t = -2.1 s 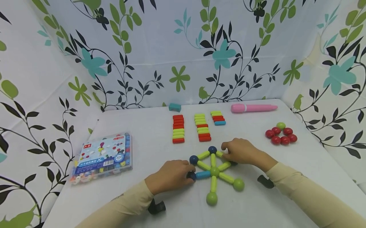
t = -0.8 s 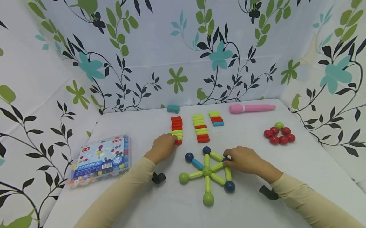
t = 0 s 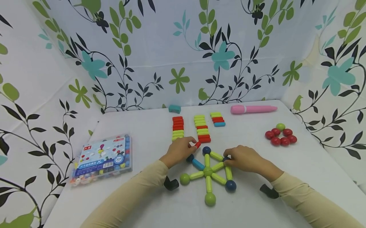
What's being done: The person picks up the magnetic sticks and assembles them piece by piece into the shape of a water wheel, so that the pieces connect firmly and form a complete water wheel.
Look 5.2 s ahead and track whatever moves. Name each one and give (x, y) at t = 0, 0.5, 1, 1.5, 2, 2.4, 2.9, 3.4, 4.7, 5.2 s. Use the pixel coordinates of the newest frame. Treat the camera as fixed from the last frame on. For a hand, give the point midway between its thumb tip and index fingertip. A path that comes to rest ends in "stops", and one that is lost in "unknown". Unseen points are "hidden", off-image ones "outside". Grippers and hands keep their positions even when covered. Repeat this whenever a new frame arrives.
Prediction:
red magnetic stick: (196, 146) (197, 151) (198, 155) (197, 155) (197, 155) (197, 155) (205, 155) (205, 156) (207, 156) (215, 155)
yellow-green magnetic stick: (177, 138) (177, 138) (177, 138) (179, 139) (181, 146) (185, 159) (187, 159) (187, 164) (191, 163) (196, 156)
left hand: (194, 147) (194, 152) (194, 153) (175, 140) (179, 147) (181, 161) (183, 159) (184, 164) (197, 198) (193, 188)
right hand: (221, 162) (221, 162) (221, 162) (220, 159) (214, 155) (214, 156) (216, 157) (216, 158) (213, 160) (219, 160)

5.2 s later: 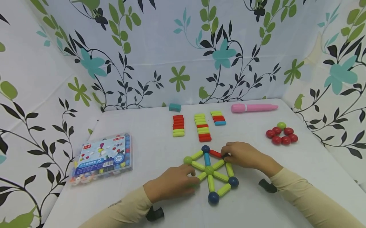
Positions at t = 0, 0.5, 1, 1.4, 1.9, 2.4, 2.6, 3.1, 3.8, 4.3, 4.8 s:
red magnetic stick: (216, 154) (225, 162) (228, 178) stops
yellow-green magnetic stick: (197, 155) (212, 151) (220, 157) stops
yellow-green magnetic stick: (179, 134) (179, 134) (181, 135) (179, 140) (199, 146) (201, 150) stops
left hand: (193, 187) (186, 171) (179, 138) (176, 141) (196, 148) (198, 152) (200, 150) (194, 142) (178, 137) stops
right hand: (220, 159) (223, 171) (221, 176) (221, 163) (221, 161) (219, 160) stops

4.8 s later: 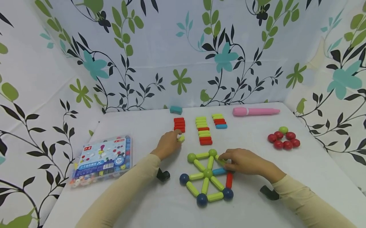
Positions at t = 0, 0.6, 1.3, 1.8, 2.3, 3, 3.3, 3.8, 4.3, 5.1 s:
yellow-green magnetic stick: (181, 139) (185, 164) (188, 165) stops
left hand: (178, 140) (183, 164) (186, 166) (185, 167) (186, 166) (187, 165) (187, 159) (188, 168) (188, 165) (176, 132)

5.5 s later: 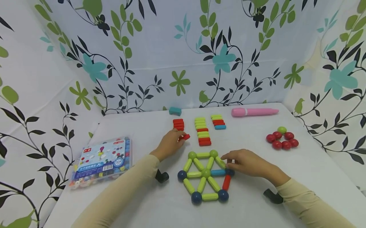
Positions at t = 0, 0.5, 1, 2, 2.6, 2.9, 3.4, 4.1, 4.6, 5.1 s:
red magnetic stick: (185, 137) (204, 166) (207, 167) stops
red magnetic ball: (271, 138) (271, 138) (271, 138) hidden (207, 159) stops
red magnetic stick: (180, 129) (180, 129) (180, 129) (180, 129) (180, 129) (180, 129) (180, 129) (181, 132) (190, 141) (192, 149)
left hand: (183, 140) (201, 167) (202, 167) (183, 172) (182, 173) (182, 162) (176, 130) (177, 132) (187, 141) (189, 149)
right hand: (220, 164) (219, 165) (237, 144) unknown

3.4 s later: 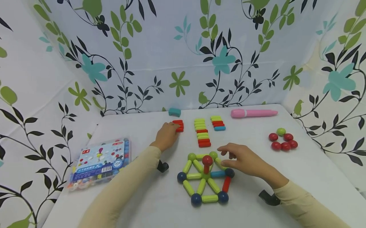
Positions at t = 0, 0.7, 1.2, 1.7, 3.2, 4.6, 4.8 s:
red magnetic stick: (180, 130) (181, 133) (189, 142) (191, 150) stops
red magnetic stick: (181, 127) (181, 127) (181, 127) (181, 127) (198, 148) (199, 151) (199, 151)
red magnetic ball: (273, 137) (273, 137) (273, 137) (273, 137) (273, 137) hidden (221, 128)
left hand: (176, 132) (176, 133) (187, 143) (189, 151) (194, 148) (180, 177) (180, 177)
right hand: (216, 159) (223, 167) (223, 167) (222, 168) (224, 170) unknown

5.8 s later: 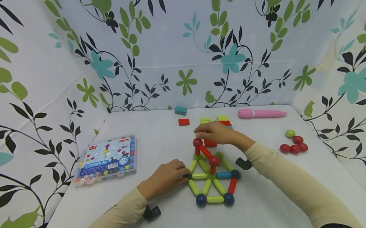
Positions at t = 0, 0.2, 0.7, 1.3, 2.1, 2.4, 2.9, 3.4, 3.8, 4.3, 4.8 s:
red magnetic stick: (184, 124) (184, 124) (181, 124) (186, 123) (219, 149) stops
red magnetic stick: (184, 120) (184, 120) (184, 120) (184, 120) (184, 120) (184, 120) (184, 120) (182, 121) (182, 125) (199, 119) (220, 146)
right hand: (192, 135) (191, 126) (180, 126) (183, 126) (215, 151) (216, 151) (200, 124) (181, 123) (181, 126) (195, 124) (215, 142)

